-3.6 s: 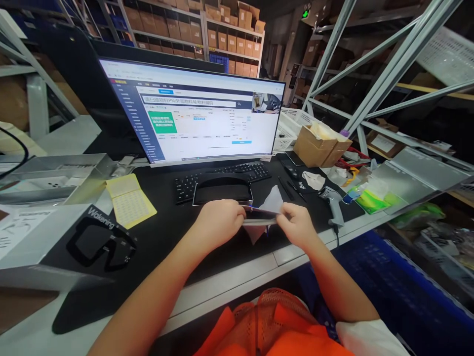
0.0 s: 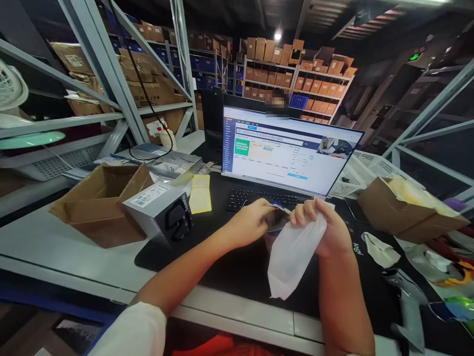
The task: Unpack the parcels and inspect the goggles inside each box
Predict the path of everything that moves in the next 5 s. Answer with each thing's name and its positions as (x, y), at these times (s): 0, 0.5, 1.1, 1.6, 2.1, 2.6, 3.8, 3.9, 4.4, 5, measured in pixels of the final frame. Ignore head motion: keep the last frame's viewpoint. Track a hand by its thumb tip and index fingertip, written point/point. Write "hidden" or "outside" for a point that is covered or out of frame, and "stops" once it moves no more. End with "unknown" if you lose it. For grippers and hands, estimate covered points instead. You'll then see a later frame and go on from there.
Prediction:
gray drawstring pouch: (275, 227) (277, 265) (268, 228) (270, 229) (265, 220) (257, 222) (243, 200) (239, 199) (252, 195) (265, 194)
goggles in white protective sleeve: (295, 252) (291, 228) (280, 203) (291, 203) (279, 200) (275, 208) (269, 219) (267, 224) (269, 208) (273, 206)
left hand: (262, 222)/(280, 213) (272, 254)/(288, 232) (263, 214)/(271, 192) (263, 221)/(270, 200) (257, 200)/(265, 192) (255, 212)/(267, 195) (251, 216)/(274, 206) (250, 217)/(273, 209) (247, 192)/(246, 190) (255, 200)/(250, 212)
right hand: (314, 197)/(315, 222) (359, 232)/(330, 243) (313, 194)/(297, 185) (312, 218)/(312, 212) (307, 198)/(298, 188) (286, 208)/(284, 203) (277, 210)/(270, 216) (276, 213)/(268, 219) (278, 201)/(271, 202) (285, 195)/(283, 207)

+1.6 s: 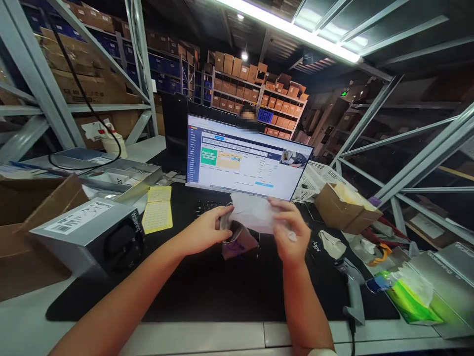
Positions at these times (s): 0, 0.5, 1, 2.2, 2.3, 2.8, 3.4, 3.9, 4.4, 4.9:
gray drawstring pouch: (238, 240) (233, 232) (225, 235) (209, 213) (204, 212) (218, 207) (233, 206) (216, 212) (234, 205) (231, 207)
goggles in white protective sleeve: (256, 213) (247, 210) (244, 218) (238, 230) (236, 235) (236, 220) (240, 217) hidden hidden hidden
left hand: (232, 233)/(238, 211) (225, 212)/(233, 203) (223, 224)/(235, 205) (218, 230)/(241, 217) (216, 231)/(239, 220) (213, 204)/(212, 203) (222, 212)/(218, 225) (239, 236)/(234, 250) (221, 222)/(226, 223) (229, 216)/(228, 224)
right hand: (275, 225)/(274, 219) (271, 206)/(264, 197) (253, 217)/(251, 212) (245, 220)/(238, 227) (243, 223)/(236, 231) (245, 211)/(238, 212) (252, 205)/(251, 217) (247, 205)/(249, 222) (261, 201)/(257, 216) (245, 212)/(245, 214)

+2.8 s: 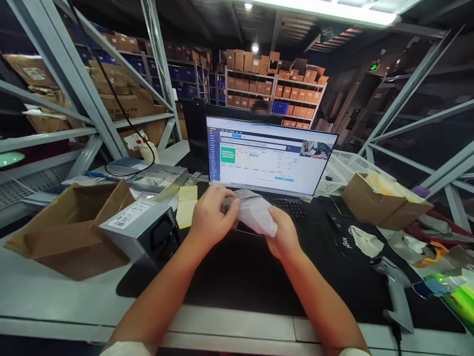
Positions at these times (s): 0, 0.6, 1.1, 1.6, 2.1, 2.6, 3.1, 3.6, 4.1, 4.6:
gray drawstring pouch: (241, 203) (254, 201) (239, 207) (256, 200) (252, 202) (252, 206) (251, 208) (257, 217) (241, 213) (227, 247)
left hand: (236, 200)/(235, 199) (245, 208)/(241, 220) (263, 231)/(258, 244) (245, 217)/(249, 218) (252, 211)/(251, 219) (268, 240)/(261, 251) (249, 209)/(255, 199) (261, 227)/(256, 214) (231, 205)/(238, 190) (173, 181)/(158, 185)
right hand: (267, 206)/(260, 208) (274, 200)/(273, 211) (269, 200)/(272, 217) (283, 195)/(279, 211) (267, 207)/(267, 209) (274, 208)/(276, 218) (279, 211)/(276, 207) (275, 215)/(272, 224) (292, 222)/(278, 226) (293, 201)/(298, 217)

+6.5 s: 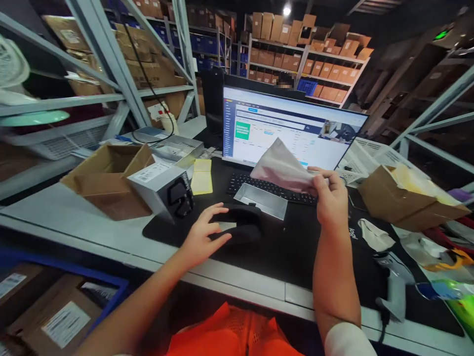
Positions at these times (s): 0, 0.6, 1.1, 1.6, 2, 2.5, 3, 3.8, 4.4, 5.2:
gray drawstring pouch: (281, 168) (237, 234) (235, 232) (231, 233) (237, 230) (249, 227) (238, 222) hidden hidden hidden
black zippered goggle case: (237, 223) (242, 241) (236, 233) (232, 235) (237, 239) (255, 236) (242, 235) (242, 243) (257, 258) (252, 235)
left hand: (226, 234)/(217, 243) (225, 255)/(224, 220) (223, 241)/(224, 220) (223, 251)/(225, 249) (230, 235)/(235, 232) (245, 234)/(255, 230) (238, 241)/(242, 215) (217, 253)/(228, 228) (251, 275)/(259, 240) (214, 208)/(220, 212)
right hand: (314, 176)/(310, 178) (258, 245)/(250, 224) (256, 232)/(255, 229) (247, 230)/(248, 229) (254, 246)/(241, 239) (265, 238)/(261, 234) (243, 226)/(249, 235) (265, 244)/(260, 239) (256, 247)/(264, 260) (280, 237)/(283, 240)

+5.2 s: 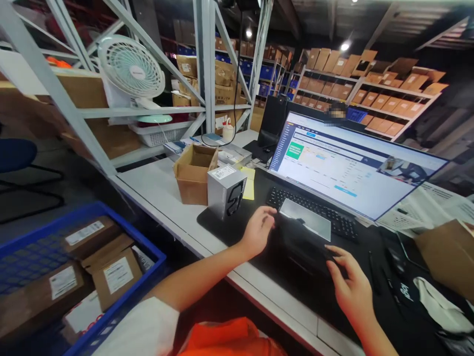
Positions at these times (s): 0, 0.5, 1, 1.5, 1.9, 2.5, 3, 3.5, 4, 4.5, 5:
black zippered goggle case: (300, 247) (321, 219) (310, 182) (310, 196) (310, 206) (303, 211) (298, 214) (350, 249) (307, 240) (315, 250) (322, 249)
silver inner box tray: (306, 218) (303, 214) (300, 210) (307, 217) (307, 217) (306, 215) (297, 220) (332, 237) (304, 248) (318, 261) (318, 264)
silver box cover with goggle print: (227, 191) (227, 191) (227, 191) (227, 191) (227, 191) (227, 191) (228, 184) (262, 191) (250, 188) (236, 191) (236, 191)
left hand: (272, 211)/(273, 217) (308, 196)/(304, 184) (300, 172)/(293, 171) (308, 185)/(299, 185) (307, 190)/(299, 195) (303, 198)/(303, 193) (231, 194)/(222, 177) (249, 176)/(242, 168) (255, 194)/(252, 181) (305, 235)/(309, 221) (296, 234)/(301, 228)
right hand: (329, 259)/(329, 263) (345, 220)/(345, 224) (312, 207)/(311, 201) (339, 201)/(344, 203) (333, 204)/(328, 200) (307, 220)/(306, 211) (298, 228)/(300, 207) (333, 260)/(356, 239) (302, 257)/(308, 231) (300, 229)/(301, 230) (323, 248)/(330, 234)

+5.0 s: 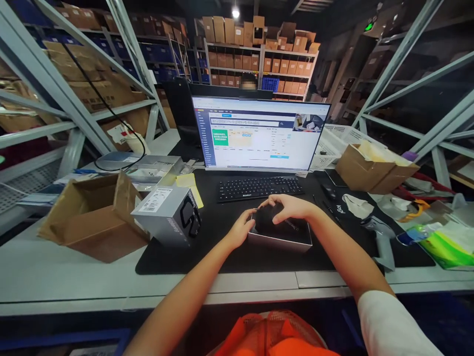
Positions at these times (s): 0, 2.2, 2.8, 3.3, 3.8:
black zippered goggle case: (278, 222) (286, 223) (280, 231) (274, 227) (300, 222)
silver inner box tray: (279, 236) (286, 248) (283, 245) (273, 243) (283, 220)
silver box cover with goggle print: (167, 217) (167, 217) (167, 217) (178, 212) (234, 198)
left hand: (254, 220)/(258, 211) (263, 212)/(259, 203) (257, 231)/(254, 213) (165, 214)/(138, 205) (212, 196)/(221, 198)
right hand: (275, 224)/(278, 206) (308, 225)/(308, 216) (310, 235)/(307, 224) (278, 246)/(269, 220) (287, 238)/(296, 215)

